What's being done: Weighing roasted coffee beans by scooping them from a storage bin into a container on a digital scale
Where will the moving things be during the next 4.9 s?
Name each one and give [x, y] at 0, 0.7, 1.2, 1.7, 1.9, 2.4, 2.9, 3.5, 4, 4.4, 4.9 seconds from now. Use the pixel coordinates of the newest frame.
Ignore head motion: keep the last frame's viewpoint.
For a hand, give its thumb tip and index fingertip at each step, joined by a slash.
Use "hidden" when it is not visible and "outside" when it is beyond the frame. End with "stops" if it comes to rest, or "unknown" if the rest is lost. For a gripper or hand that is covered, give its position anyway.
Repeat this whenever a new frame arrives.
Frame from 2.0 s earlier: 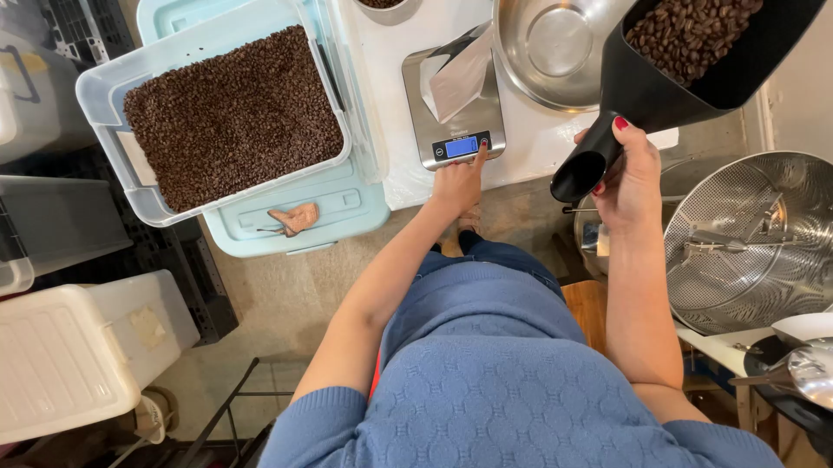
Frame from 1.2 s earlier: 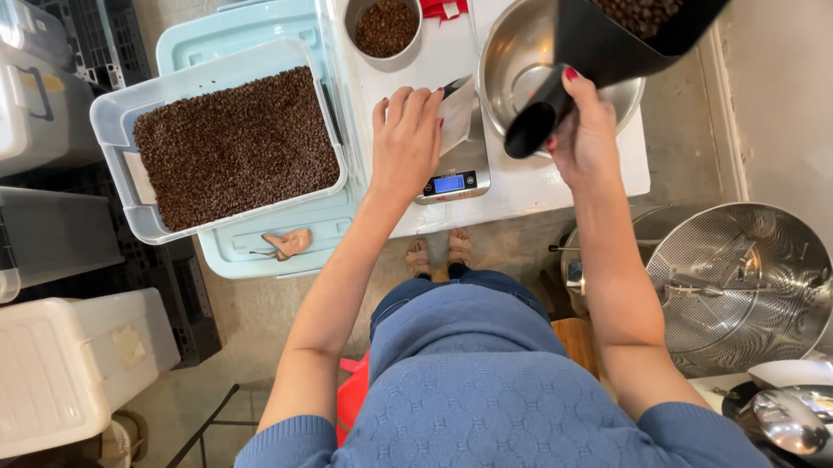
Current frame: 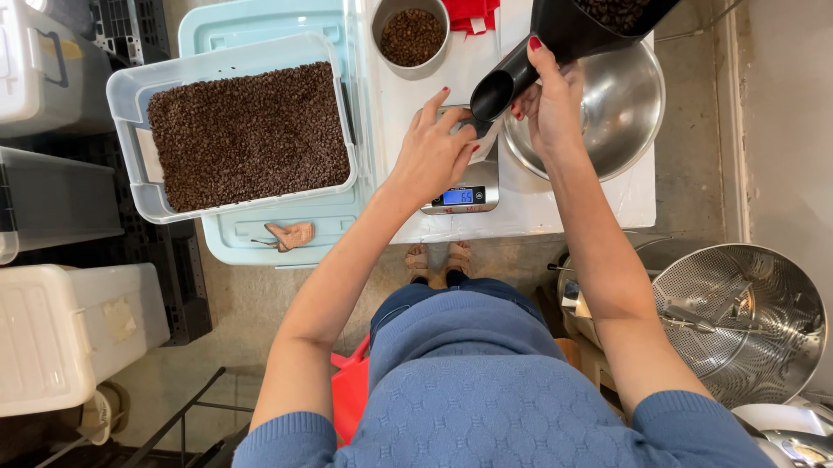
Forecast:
black plastic funnel scoop: [579, 23] [582, 26] [572, 32] [563, 42] [565, 60] [573, 80] [250, 154] [251, 134] [246, 144] [248, 122] [333, 109]
left hand: [472, 143]/[468, 141] [474, 134]/[479, 134] [472, 138]/[474, 141] [469, 138]/[472, 141] [467, 137]/[470, 138] [407, 144]/[411, 139] [272, 234]/[262, 211] [226, 266]/[222, 250] [219, 276]/[222, 278] [224, 247]/[227, 247] [269, 193]/[273, 191]
right hand: [531, 42]/[534, 60] [516, 59]/[525, 66] [512, 68]/[516, 71] [503, 80]/[515, 70] [506, 74]/[514, 90] [554, 135]/[538, 145] [286, 195]/[303, 170] [273, 165]/[280, 139] [263, 164]/[280, 152] [276, 154]/[284, 149] [326, 180]/[326, 182]

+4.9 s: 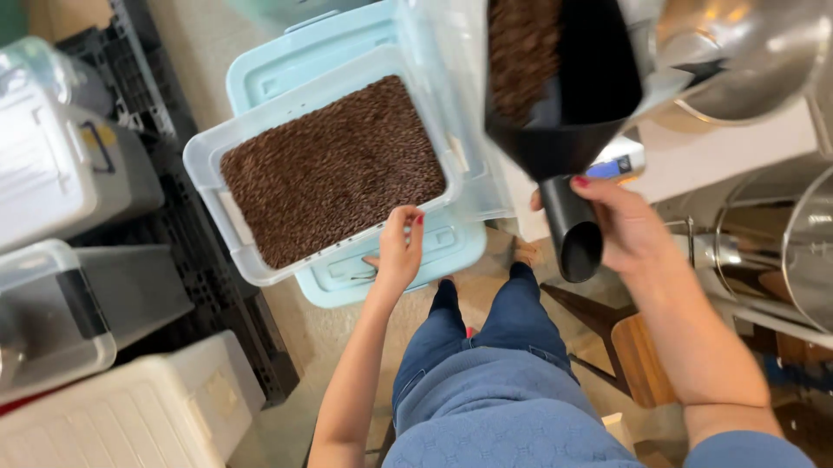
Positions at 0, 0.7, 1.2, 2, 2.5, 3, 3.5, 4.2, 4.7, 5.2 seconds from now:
black plastic funnel scoop: [562, 97] [782, 48] outside outside outside [759, 57] [781, 52] outside [815, 19] [763, 52]
white coffee pouch: [670, 86] [715, 102] [691, 110] [703, 102] [724, 103] [743, 107] [732, 102] [704, 106] [709, 102] [738, 102]
left hand: [418, 219]/[421, 216] [686, 99]/[706, 78] [665, 108]/[670, 101] [667, 111]/[666, 109] [688, 114]/[693, 105] [701, 102]/[720, 91] [699, 113]/[718, 83] [672, 119]/[681, 113] [678, 115]/[687, 105] [713, 103]/[739, 91]
right hand: [567, 179]/[551, 183] [824, 8]/outside [788, 2]/[777, 29] [790, 4]/[797, 11] outside/[788, 27] [791, 21]/[799, 39] [826, 3]/[819, 31] [794, 12]/[809, 16] outside/[780, 26] [798, 12]/[790, 28]

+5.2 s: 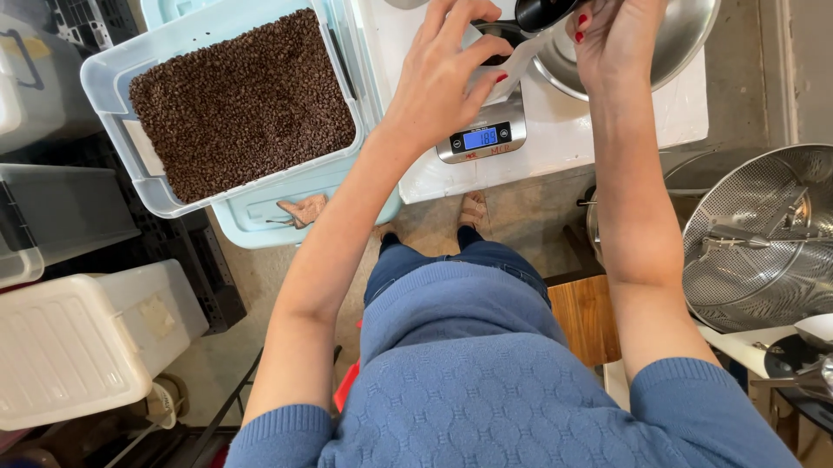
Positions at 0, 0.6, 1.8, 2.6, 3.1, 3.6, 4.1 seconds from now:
black plastic funnel scoop: [547, 10] [624, 3] [647, 9] [245, 89] [265, 115] [284, 106] [284, 106]
white coffee pouch: [508, 65] [510, 58] [488, 64] [488, 64] [488, 64] [504, 51] [478, 72]
left hand: [492, 64]/[501, 52] [495, 69]/[499, 48] [604, 103]/[605, 47] [362, 216]/[373, 201] [304, 169]/[307, 166] [499, 70]/[484, 60] [451, 35]/[442, 41]
right hand: outside outside [671, 69]/[667, 81] [297, 119]/[308, 128] [288, 149]/[282, 112] [454, 235]/[453, 220] [551, 222]/[552, 205]

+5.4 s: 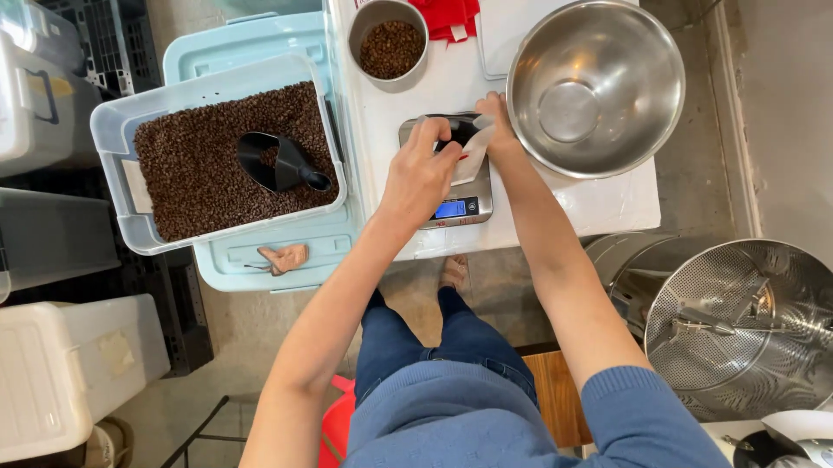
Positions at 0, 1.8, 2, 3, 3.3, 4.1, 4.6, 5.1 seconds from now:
white coffee pouch: [466, 143] [452, 152] [454, 153] [337, 215] [236, 258] [190, 243] [193, 249] [174, 244]
left hand: [455, 147]/[448, 160] [404, 201]/[407, 191] [407, 229]/[412, 229] [308, 244]/[338, 219] [200, 292]/[202, 274] [134, 270]/[132, 264] stops
right hand: [484, 110]/[485, 111] [507, 75]/[545, 98] [486, 129]/[487, 129] [317, 218]/[330, 219] [220, 234]/[242, 224] [223, 215]/[218, 217] [226, 216]/[222, 218] [184, 212]/[176, 212]

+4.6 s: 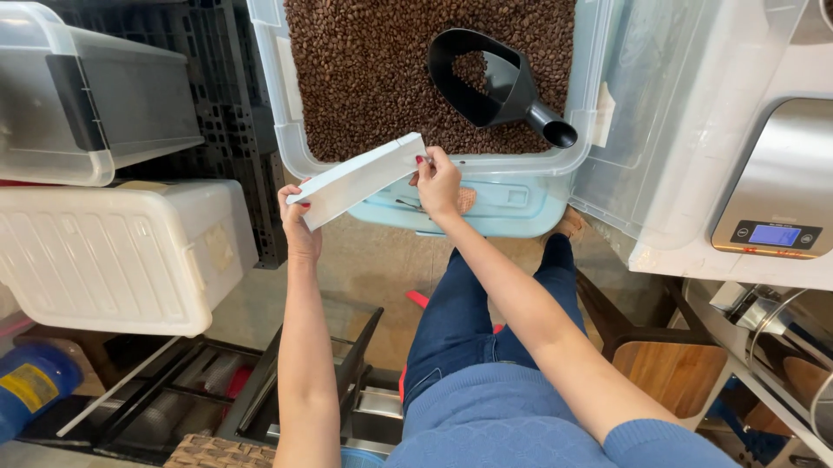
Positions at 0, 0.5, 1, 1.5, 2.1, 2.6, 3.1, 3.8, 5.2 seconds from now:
white coffee pouch: [358, 179] [350, 177] [346, 172] [369, 197] [568, 283] [616, 251] [679, 176] outside outside
left hand: [306, 206]/[295, 193] [308, 212]/[310, 198] [324, 214]/[332, 172] [357, 214]/[370, 233] [598, 163]/[635, 169] [777, 154]/outside [708, 194]/[765, 147] [711, 252]/[708, 238] [679, 290]/[681, 300]
right hand: [421, 154]/[414, 154] [396, 154]/[386, 152] [355, 185]/[347, 179] [351, 272]/[350, 254] outside outside outside outside [832, 332]/[826, 308]

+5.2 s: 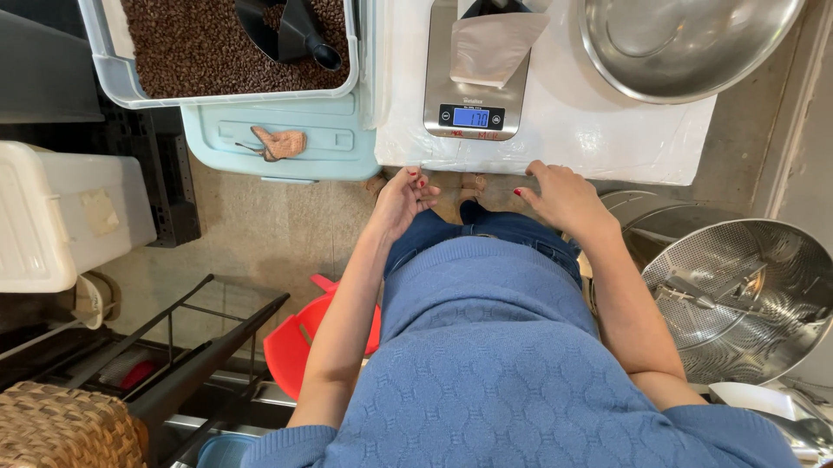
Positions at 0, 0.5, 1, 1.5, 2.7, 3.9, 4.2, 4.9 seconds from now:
black plastic funnel scoop: [284, 29] [284, 29] [284, 29] [284, 29] [243, 9] [182, 3] [202, 27] [342, 98]
left hand: [416, 173]/[416, 180] [351, 162]/[357, 170] [265, 150]/[267, 155] [258, 116]/[259, 118] [248, 44]/[260, 58] [195, 84]/[179, 72] [180, 109]/[169, 81] [251, 161]/[265, 110]
right hand: [523, 192]/[528, 179] [372, 145]/[362, 141] [331, 84]/[326, 44] [342, 74]/[341, 57] [340, 92]/[342, 70] [245, 8]/[235, 0] [234, 36]/[223, 30] [375, 106]/[378, 119]

